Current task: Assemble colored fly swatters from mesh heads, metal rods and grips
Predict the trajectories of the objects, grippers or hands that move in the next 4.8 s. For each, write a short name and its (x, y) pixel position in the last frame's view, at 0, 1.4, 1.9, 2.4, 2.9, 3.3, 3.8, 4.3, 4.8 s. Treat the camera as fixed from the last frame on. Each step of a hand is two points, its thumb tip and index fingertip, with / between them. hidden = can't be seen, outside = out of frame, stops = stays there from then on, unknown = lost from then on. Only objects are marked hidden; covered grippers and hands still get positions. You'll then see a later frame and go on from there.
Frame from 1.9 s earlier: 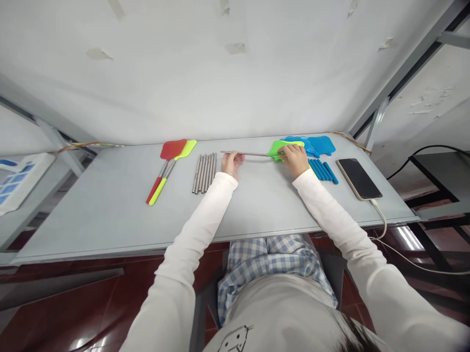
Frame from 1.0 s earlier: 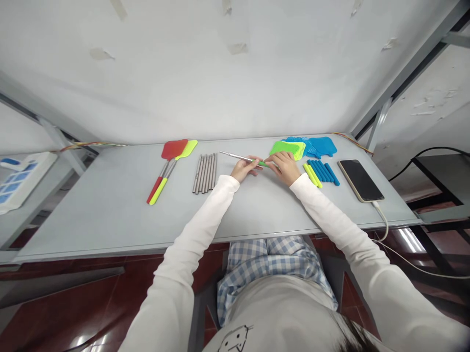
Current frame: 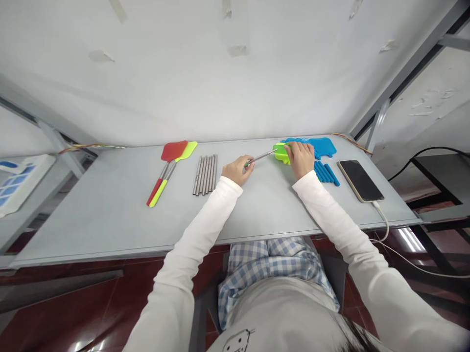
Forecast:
green mesh swatter head: (292, 146) (288, 147) (287, 156) (283, 160) (254, 135) (194, 152) stops
metal rod: (261, 156) (259, 160) (261, 161) (258, 163) (223, 160) (181, 173) (183, 166) (187, 168) (184, 170)
green grip: (244, 170) (238, 169) (224, 175) (207, 183) (187, 192) hidden hidden hidden (177, 191)
metal rod: hidden hidden hidden hidden hidden (215, 173) (215, 173) (215, 173) (217, 164)
left hand: (253, 164)/(253, 161) (247, 166)/(248, 162) (251, 166)/(251, 162) (252, 168)/(251, 164) (217, 167)/(216, 162) (176, 180)/(176, 174) (181, 173)/(181, 168) (185, 180)/(180, 172) (220, 179)/(219, 176)
right hand: (285, 147)/(285, 147) (284, 152)/(277, 153) (279, 156)/(271, 158) (276, 159)/(269, 160) (276, 158)/(271, 145) (275, 162)/(269, 152) (276, 164)/(270, 157) (278, 163)/(273, 156) (306, 164)/(306, 165)

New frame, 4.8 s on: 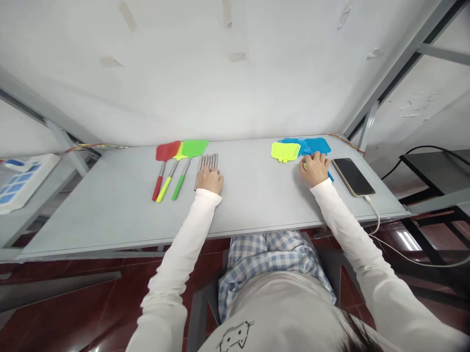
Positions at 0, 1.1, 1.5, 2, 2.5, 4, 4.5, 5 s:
yellow mesh swatter head: (286, 151) (286, 151) (286, 151) (286, 151) (286, 151) (298, 127) (287, 133) (288, 139)
metal rod: (217, 162) (247, 163) (241, 160) (241, 158) (243, 158) (268, 160) (267, 163) (263, 159)
yellow grip: (305, 166) (272, 173) (272, 161) (270, 160) (267, 165) (250, 167) (249, 169) (245, 166)
left hand: (220, 176)/(218, 174) (249, 162)/(249, 160) (244, 158)/(240, 157) (243, 158)/(238, 156) (255, 163)/(251, 159) (258, 167)/(258, 164) (257, 169)/(257, 168) (253, 166)/(254, 164)
right hand: (301, 162)/(301, 163) (272, 173)/(272, 171) (275, 161)/(271, 160) (273, 161)/(270, 160) (265, 167)/(266, 165) (311, 135)/(312, 128) (285, 149)/(289, 149) (282, 149)/(287, 147)

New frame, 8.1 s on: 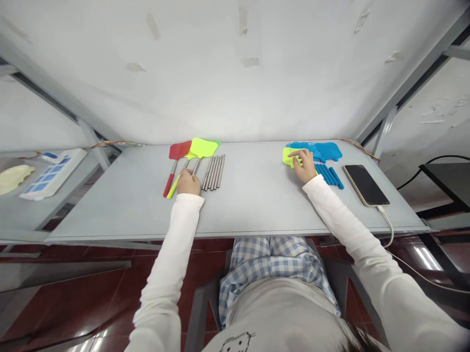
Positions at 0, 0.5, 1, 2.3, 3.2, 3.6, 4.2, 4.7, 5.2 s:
yellow mesh swatter head: (203, 148) (213, 146) stops
yellow mesh swatter head: (291, 155) (291, 155) (291, 155) (291, 155) (291, 155) (291, 155) (291, 155) (291, 153) (300, 146)
metal rod: (221, 172) (221, 172) (229, 162) (251, 157) (252, 159) (253, 159) (249, 154) (246, 152) (262, 143)
yellow grip: hidden hidden hidden (282, 161) (282, 163) (281, 165) (272, 171) (260, 168) (250, 176)
left hand: (193, 177)/(193, 171) (210, 175)/(208, 169) (235, 176)/(233, 175) (253, 154)/(250, 156) (252, 158)/(248, 158) (257, 160)/(254, 160) (263, 158)/(261, 164) (254, 153)/(254, 162) (264, 160)/(264, 162)
right hand: (294, 158)/(289, 158) (295, 159)/(289, 159) (305, 159)/(300, 160) (280, 163)/(280, 162) (282, 163)/(279, 163) (277, 167)/(277, 165) (286, 159)/(281, 159) (284, 165)/(293, 157) (316, 144)/(309, 148)

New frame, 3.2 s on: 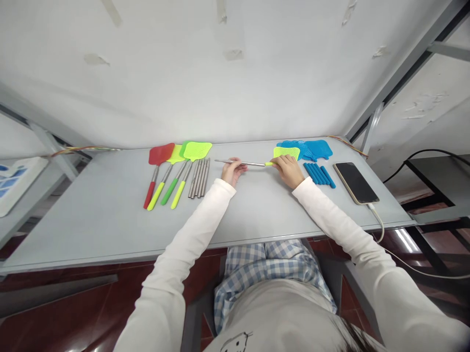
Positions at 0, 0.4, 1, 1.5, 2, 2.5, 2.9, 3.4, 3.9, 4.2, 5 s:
yellow mesh swatter head: (286, 153) (286, 153) (286, 153) (282, 157) (291, 150) (293, 140) (289, 139) (289, 140) (289, 143) (289, 153) (278, 156)
metal rod: (241, 163) (242, 164) (237, 159) (233, 157) (251, 147) (267, 165) (264, 160) (263, 160) (260, 161) (259, 165) (249, 166)
yellow grip: (273, 164) (272, 167) (263, 174) (250, 172) (240, 182) (245, 175) (243, 171) (242, 171) (242, 170) (240, 174) (208, 179)
left hand: (242, 161)/(238, 161) (247, 163)/(243, 162) (253, 161)/(251, 167) (243, 156)/(243, 166) (254, 163)/(254, 166) (257, 170)/(255, 172) (252, 167)/(251, 168) (252, 166)/(251, 168) (251, 167)/(250, 168) (251, 170)/(249, 169) (240, 169)/(240, 167)
right hand: (273, 164)/(270, 164) (268, 169)/(268, 167) (277, 160)/(272, 160) (276, 166)/(284, 157) (307, 143)/(300, 148) (285, 157)/(288, 152) (281, 157)/(282, 149) (282, 157)/(282, 149) (281, 156)/(279, 153) (298, 144)/(297, 141) (291, 149)/(282, 149)

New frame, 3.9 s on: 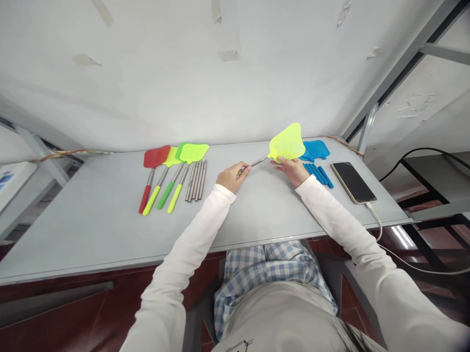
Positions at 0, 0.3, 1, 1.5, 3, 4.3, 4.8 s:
yellow mesh swatter head: (287, 144) (288, 154) (276, 157) (190, 142) (198, 149) stops
metal rod: (258, 162) (257, 166) (247, 168) (183, 168) (189, 171) stops
yellow grip: (240, 172) (238, 175) (206, 181) hidden (180, 193) stops
blue grip: hidden hidden hidden hidden hidden (282, 176) (278, 165)
metal rod: hidden hidden hidden (193, 179) (214, 169) (202, 184) (202, 184)
metal rod: hidden hidden hidden (196, 180) (216, 170) (217, 176) (217, 176)
metal rod: hidden hidden hidden (200, 180) (220, 170) (220, 174) (220, 174)
left hand: (249, 168)/(248, 170) (250, 172)/(248, 171) (239, 171)/(238, 168) (181, 178)/(178, 168) (220, 178)/(207, 172) (249, 175)/(246, 166) (251, 162)/(248, 163)
right hand: (279, 157)/(277, 153) (296, 145)/(295, 142) (289, 150)/(280, 150) (284, 154)/(279, 154) (288, 158)/(283, 158) (287, 178)/(285, 175) (285, 165)/(280, 163)

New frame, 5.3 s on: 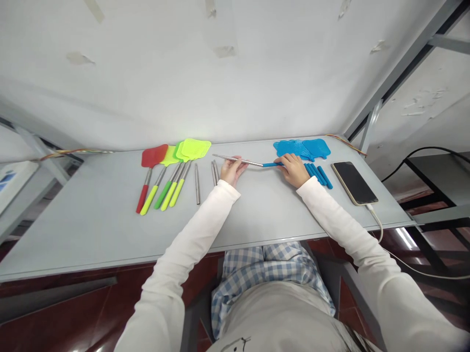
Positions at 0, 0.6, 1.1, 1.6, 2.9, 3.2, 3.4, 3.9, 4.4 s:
blue mesh swatter head: (288, 148) (288, 148) (288, 148) (288, 147) (289, 138) (290, 139) (291, 142) (289, 145) (276, 135)
metal rod: (239, 160) (239, 159) (238, 157) (265, 153) (260, 157) (260, 158) (262, 159) (260, 162) (248, 159)
blue grip: (273, 165) (270, 167) (261, 177) (251, 171) hidden hidden hidden hidden (231, 175)
left hand: (242, 158)/(239, 158) (255, 162)/(254, 160) (252, 158)/(254, 166) (261, 167)/(265, 167) (247, 166)/(249, 161) (247, 166)/(248, 161) (248, 168)/(250, 162) (248, 170)/(251, 164) (235, 169)/(237, 167)
right hand: (278, 166)/(274, 164) (271, 170)/(268, 168) (277, 160)/(272, 162) (282, 156)/(288, 151) (280, 153)/(290, 154) (279, 154)/(287, 156) (277, 156)/(285, 158) (274, 160)/(277, 158) (273, 160)/(277, 158)

